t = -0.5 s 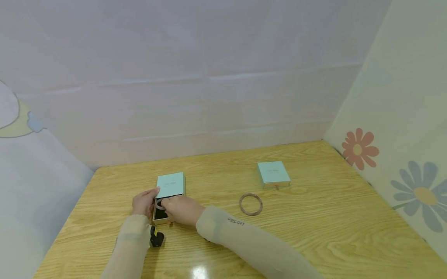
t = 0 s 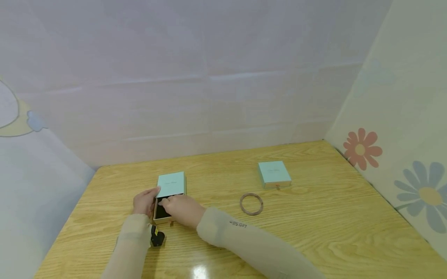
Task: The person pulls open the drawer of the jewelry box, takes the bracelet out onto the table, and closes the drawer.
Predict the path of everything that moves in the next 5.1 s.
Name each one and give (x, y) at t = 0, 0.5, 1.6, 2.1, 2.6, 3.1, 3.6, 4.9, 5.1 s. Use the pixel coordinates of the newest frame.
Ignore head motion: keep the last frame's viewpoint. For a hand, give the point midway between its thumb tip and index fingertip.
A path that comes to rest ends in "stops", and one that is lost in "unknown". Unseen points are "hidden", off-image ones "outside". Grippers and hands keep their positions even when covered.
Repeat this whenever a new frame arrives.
mauve bangle bracelet: (167, 201) (169, 205) (181, 199) (185, 198) (189, 197) (193, 197) (196, 199) (201, 205) (202, 205)
right hand: (169, 212) (174, 203) (191, 191) (195, 191) (199, 190) (203, 191) (207, 193) (210, 199) (211, 200)

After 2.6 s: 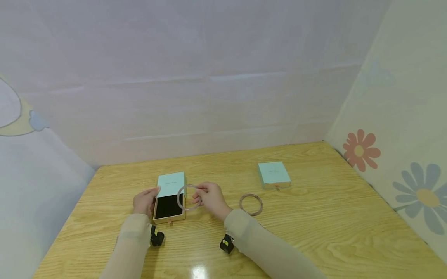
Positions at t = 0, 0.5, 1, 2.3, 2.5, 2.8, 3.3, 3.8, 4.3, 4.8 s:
mauve bangle bracelet: (189, 198) (193, 198) (196, 200) (201, 206) stops
right hand: (199, 191) (203, 191) (206, 193) (210, 200) (211, 200) (211, 203) (210, 204) (212, 203) (203, 204) (196, 213)

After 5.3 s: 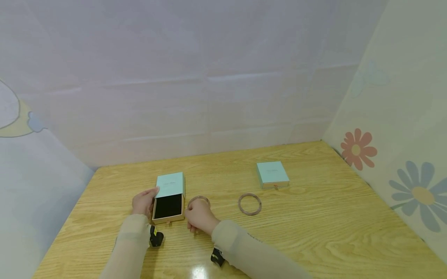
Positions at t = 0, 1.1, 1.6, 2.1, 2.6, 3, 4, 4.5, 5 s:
right hand: (191, 218) (179, 228) (174, 230) (172, 231) (171, 231) (170, 230) (171, 227) stops

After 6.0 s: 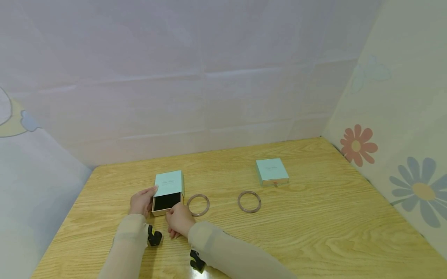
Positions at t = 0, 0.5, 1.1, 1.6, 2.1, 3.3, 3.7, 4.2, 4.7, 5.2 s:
right hand: (170, 222) (170, 220) (170, 219) (170, 217) (170, 217) (170, 215) (169, 214) (170, 213) (170, 212) (170, 208)

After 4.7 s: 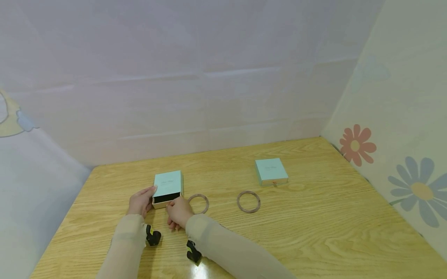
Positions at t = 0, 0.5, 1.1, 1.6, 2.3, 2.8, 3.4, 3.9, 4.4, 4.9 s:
right hand: (169, 212) (169, 208) (169, 209) (169, 207) (169, 205) stops

